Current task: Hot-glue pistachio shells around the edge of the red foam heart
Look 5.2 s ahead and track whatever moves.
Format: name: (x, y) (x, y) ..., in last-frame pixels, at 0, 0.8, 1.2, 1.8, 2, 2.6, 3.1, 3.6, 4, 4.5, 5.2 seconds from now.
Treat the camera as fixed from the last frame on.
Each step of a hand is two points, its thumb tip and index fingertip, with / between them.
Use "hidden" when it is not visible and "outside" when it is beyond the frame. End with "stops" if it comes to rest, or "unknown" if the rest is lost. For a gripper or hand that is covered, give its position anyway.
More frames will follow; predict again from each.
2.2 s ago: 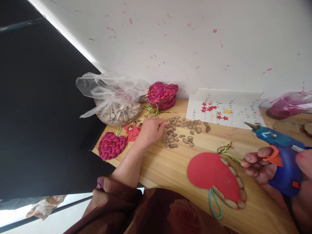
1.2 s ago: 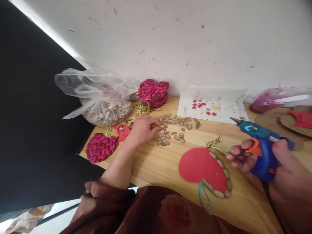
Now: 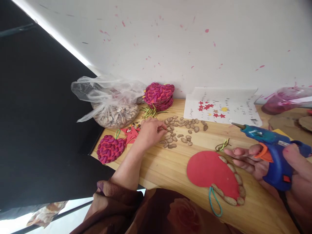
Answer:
blue hot glue gun: (274, 148) (279, 149) (279, 150) (278, 150) (278, 150) (279, 150) (294, 152) (302, 171) (294, 170) (294, 170) (288, 170)
pistachio shell: hidden hidden (214, 153) (215, 153) (215, 153) (216, 153) (220, 149) (219, 136) stops
left hand: (164, 131)/(166, 130) (199, 145)/(199, 149) (214, 152)/(213, 153) (213, 152)/(213, 154) (213, 152)/(214, 152) (213, 152)/(214, 155) (215, 148)/(217, 149) (223, 139)/(214, 140) stops
right hand: (281, 143)/(256, 149) (287, 144)/(254, 152) (282, 143)/(258, 153) (282, 142)/(261, 155) (282, 142)/(260, 153) (284, 143)/(262, 154) (300, 148)/(268, 155) (296, 177)/(270, 176) (283, 178)/(262, 176) (284, 177)/(264, 177) (277, 175)/(258, 179)

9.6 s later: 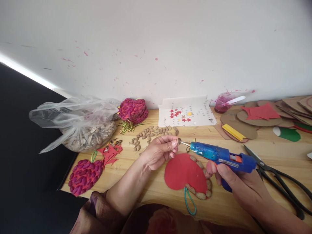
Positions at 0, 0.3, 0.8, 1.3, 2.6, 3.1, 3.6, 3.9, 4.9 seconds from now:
blue hot glue gun: (223, 157) (222, 157) (221, 156) (224, 150) (217, 150) stops
pistachio shell: (179, 141) (179, 140) (178, 139) (186, 153) stops
left hand: (178, 143)/(177, 142) (179, 142)/(176, 142) (177, 141)/(176, 140) (184, 152)/(185, 153) (184, 155)/(186, 156) (182, 154)/(186, 157) (181, 155)/(186, 155) (183, 154)/(187, 155) (179, 157)/(187, 152)
right hand: (216, 165)/(213, 174) (216, 166)/(213, 174) (216, 161)/(210, 168) (219, 146)/(209, 156) (213, 146)/(208, 161) stops

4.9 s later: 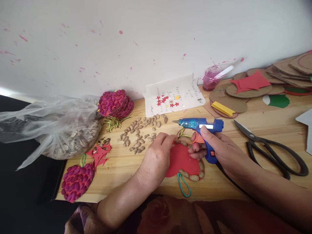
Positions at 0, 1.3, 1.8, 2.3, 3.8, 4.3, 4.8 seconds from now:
blue hot glue gun: (205, 131) (207, 129) (209, 125) stops
pistachio shell: (177, 140) hidden hidden hidden hidden (187, 161) (187, 161)
left hand: (169, 145)/(177, 138) (174, 153)/(180, 141) (174, 154)/(180, 141) (174, 153)/(178, 140) (169, 155)/(177, 144) unknown
right hand: (199, 127)/(196, 144) (201, 125)/(199, 140) (207, 118)/(201, 131) (207, 117)/(199, 131) (211, 116)/(202, 130) stops

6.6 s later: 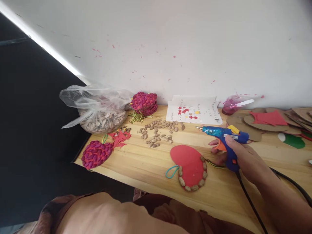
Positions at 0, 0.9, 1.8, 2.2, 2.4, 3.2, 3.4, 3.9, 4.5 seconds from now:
right hand: (224, 136)/(215, 144) (232, 131)/(216, 142) (229, 131)/(217, 141) (227, 132)/(217, 141) stops

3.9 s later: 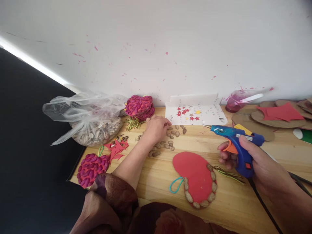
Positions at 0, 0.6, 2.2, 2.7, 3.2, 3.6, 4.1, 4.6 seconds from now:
blue hot glue gun: (239, 142) (239, 143) hidden hidden (244, 157) (243, 156) hidden hidden
left hand: (167, 126)/(170, 127) (169, 128)/(170, 130) (191, 143)/(189, 145) (192, 143)/(189, 145) (191, 143)/(189, 145) (191, 143)/(189, 145) (189, 140)/(185, 142) (189, 141)/(185, 142)

